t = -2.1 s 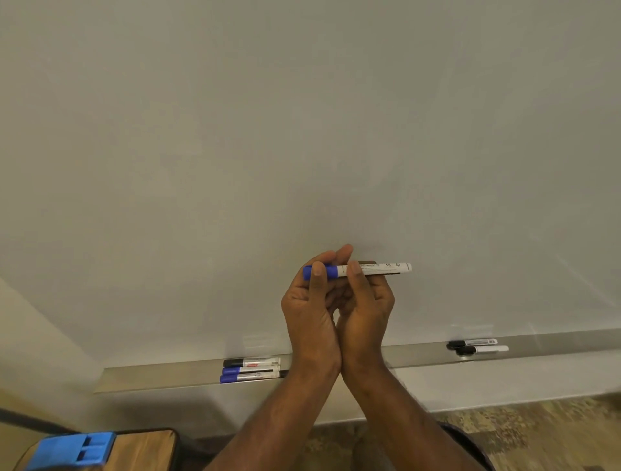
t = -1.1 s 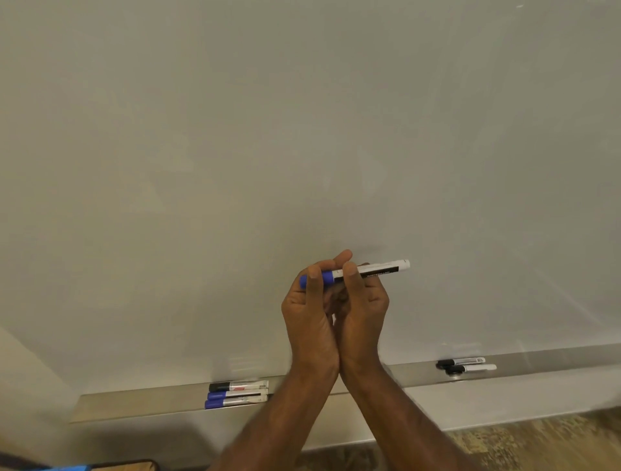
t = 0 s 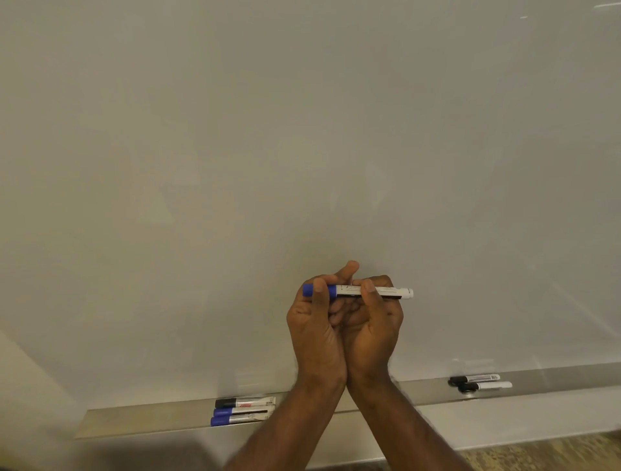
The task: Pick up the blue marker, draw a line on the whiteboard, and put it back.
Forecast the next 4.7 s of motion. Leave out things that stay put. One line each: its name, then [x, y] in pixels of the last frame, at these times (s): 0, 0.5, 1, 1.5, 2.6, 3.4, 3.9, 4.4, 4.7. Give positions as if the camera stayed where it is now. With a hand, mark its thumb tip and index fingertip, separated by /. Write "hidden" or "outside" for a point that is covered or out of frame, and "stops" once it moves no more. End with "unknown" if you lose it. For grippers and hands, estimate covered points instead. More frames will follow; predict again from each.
blue whiteboard marker: [360, 291] [390, 293] [436, 184] outside outside outside outside outside outside
blue marker cap: [318, 290] [274, 295] [277, 195] outside outside outside outside outside outside
left hand: [325, 285]/[339, 277] [273, 282]/[294, 277] [305, 174]/[321, 189] outside outside outside outside outside outside
right hand: [362, 279]/[353, 287] [393, 285]/[376, 288] [433, 178]/[416, 170] outside outside outside unknown

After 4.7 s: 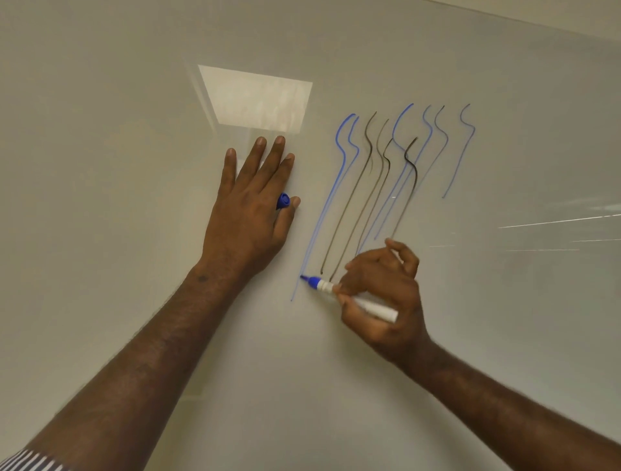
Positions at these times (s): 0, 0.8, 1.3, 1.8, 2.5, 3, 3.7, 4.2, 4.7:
blue whiteboard marker: [349, 297] [365, 335] [356, 367] [343, 361] [351, 374] [337, 469] outside outside outside
blue marker cap: [282, 201] [238, 316] [275, 334] [288, 347] [307, 370] outside outside outside outside
left hand: [294, 194]/[285, 150] [249, 295]/[270, 268] [274, 309]/[276, 269] [294, 322]/[318, 283] [321, 351]/[338, 337] outside/[324, 461] outside outside outside
right hand: [342, 290]/[341, 292] [365, 333]/[367, 322] [357, 365]/[361, 351] [347, 355]/[342, 347] [361, 362]/[352, 366] [346, 459]/[340, 459] outside outside outside

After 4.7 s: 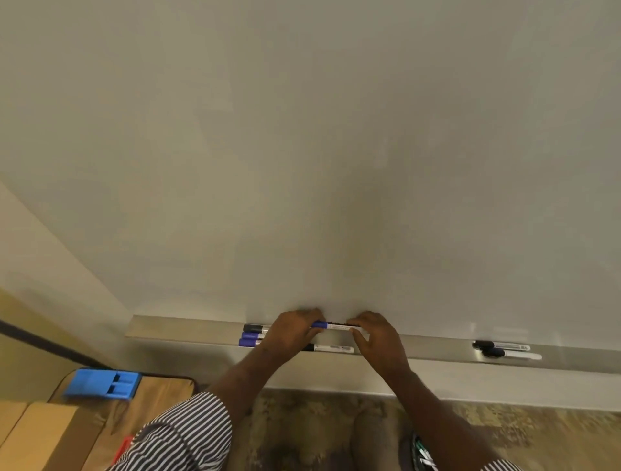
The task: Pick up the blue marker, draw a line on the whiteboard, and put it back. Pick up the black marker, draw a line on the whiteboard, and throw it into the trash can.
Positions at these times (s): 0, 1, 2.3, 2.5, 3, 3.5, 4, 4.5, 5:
blue whiteboard marker: [336, 326] [329, 342] stops
blue marker cap: [319, 324] [315, 341] [307, 341] stops
black marker with plain white barrel: [511, 354] [511, 354] [511, 354] [511, 354] [511, 354] [513, 358] [533, 355] [601, 316] [581, 266]
black marker cap: [493, 353] [493, 353] [493, 353] [493, 353] [499, 351] [506, 350] [513, 349] [557, 311] [525, 264]
left hand: [322, 322]/[323, 315] [306, 351]/[308, 344] [430, 368]/[439, 346] [466, 371]/[471, 349] [519, 377]/[518, 350] [518, 370]/[512, 352] [522, 352]/[529, 346] [588, 311]/[589, 313] [554, 234]/[562, 275]
right hand: [353, 332]/[347, 324] [345, 341]/[336, 338] [452, 369]/[449, 351] [488, 377]/[486, 359] [529, 377]/[526, 352] [531, 373]/[520, 362] [546, 354]/[537, 347] outside/[613, 304] [608, 264]/[576, 244]

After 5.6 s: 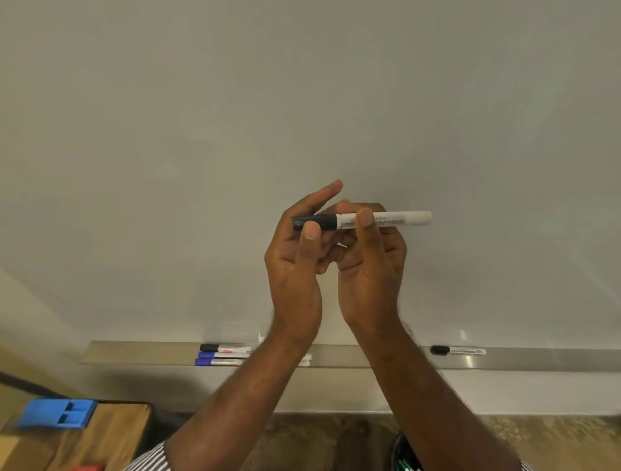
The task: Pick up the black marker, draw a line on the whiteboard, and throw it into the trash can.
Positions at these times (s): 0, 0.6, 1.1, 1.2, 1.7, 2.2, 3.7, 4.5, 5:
black marker with plain white barrel: [361, 220] [289, 232] [345, 179] [364, 151] outside hidden outside hidden outside
black marker cap: [314, 222] [248, 225] [219, 159] [228, 132] outside outside outside outside outside
left hand: [308, 211]/[323, 189] [231, 211]/[261, 206] [202, 142]/[234, 143] [213, 116]/[244, 112] outside unknown
right hand: [364, 206]/[344, 203] [283, 219]/[262, 221] [336, 166]/[316, 165] [352, 136]/[330, 135] outside unknown

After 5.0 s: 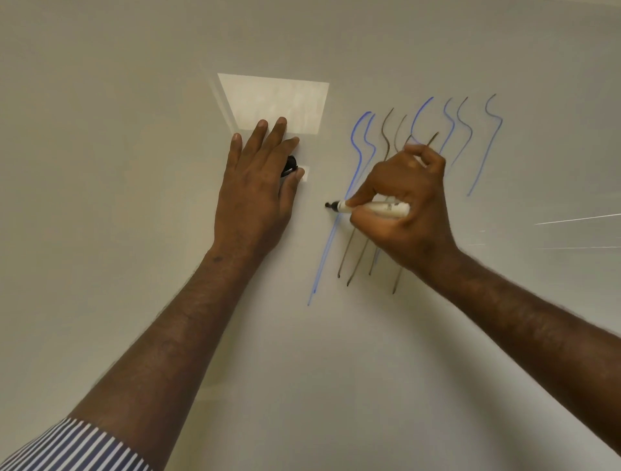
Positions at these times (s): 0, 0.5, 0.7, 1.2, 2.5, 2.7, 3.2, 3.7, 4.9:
black marker with plain white barrel: [369, 208] [331, 318] [354, 292] [333, 329] [313, 357] [339, 361] outside outside outside
black marker cap: [289, 165] [283, 179] [276, 198] [222, 319] [271, 347] [302, 352] [381, 467] outside outside
left hand: [292, 165]/[291, 137] [291, 178]/[288, 153] [284, 198]/[280, 169] [222, 316]/[249, 282] [263, 333]/[306, 324] [296, 339]/[331, 330] [403, 458]/[406, 448] outside outside
right hand: [351, 204]/[353, 208] [318, 315]/[317, 317] [339, 288]/[335, 286] [333, 334]/[332, 319] [326, 334]/[312, 337] [353, 335]/[339, 353] outside/[424, 452] outside outside

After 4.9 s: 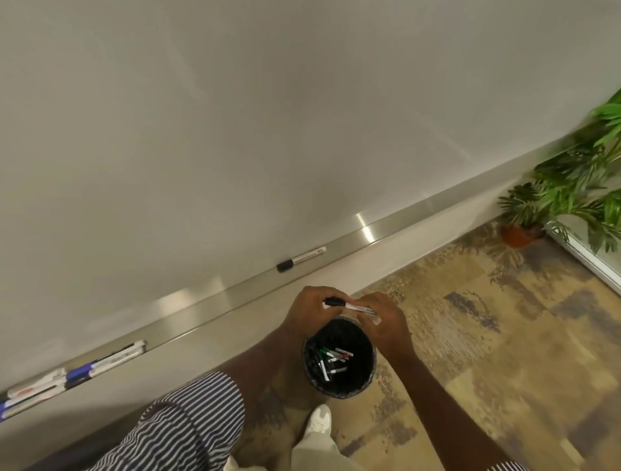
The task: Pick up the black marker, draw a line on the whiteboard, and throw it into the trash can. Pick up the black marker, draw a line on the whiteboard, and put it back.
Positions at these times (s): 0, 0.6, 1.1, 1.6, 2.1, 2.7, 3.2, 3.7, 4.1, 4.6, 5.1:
black DOMS marker with blue label: [302, 258] [302, 258] [302, 258] [304, 270] [294, 275] [275, 227] [156, 230] outside outside outside outside
left hand: [344, 308]/[350, 301] [339, 284]/[335, 262] [314, 282]/[306, 259] [296, 282]/[308, 266] [279, 279]/[284, 267] [234, 235]/[238, 228] [77, 245]/[69, 219] outside outside unknown
right hand: [357, 311]/[354, 302] [338, 283]/[336, 268] [306, 277]/[304, 255] [315, 268]/[307, 267] [306, 265]/[299, 265] [289, 218]/[285, 215] [121, 233]/[120, 218] outside outside outside unknown

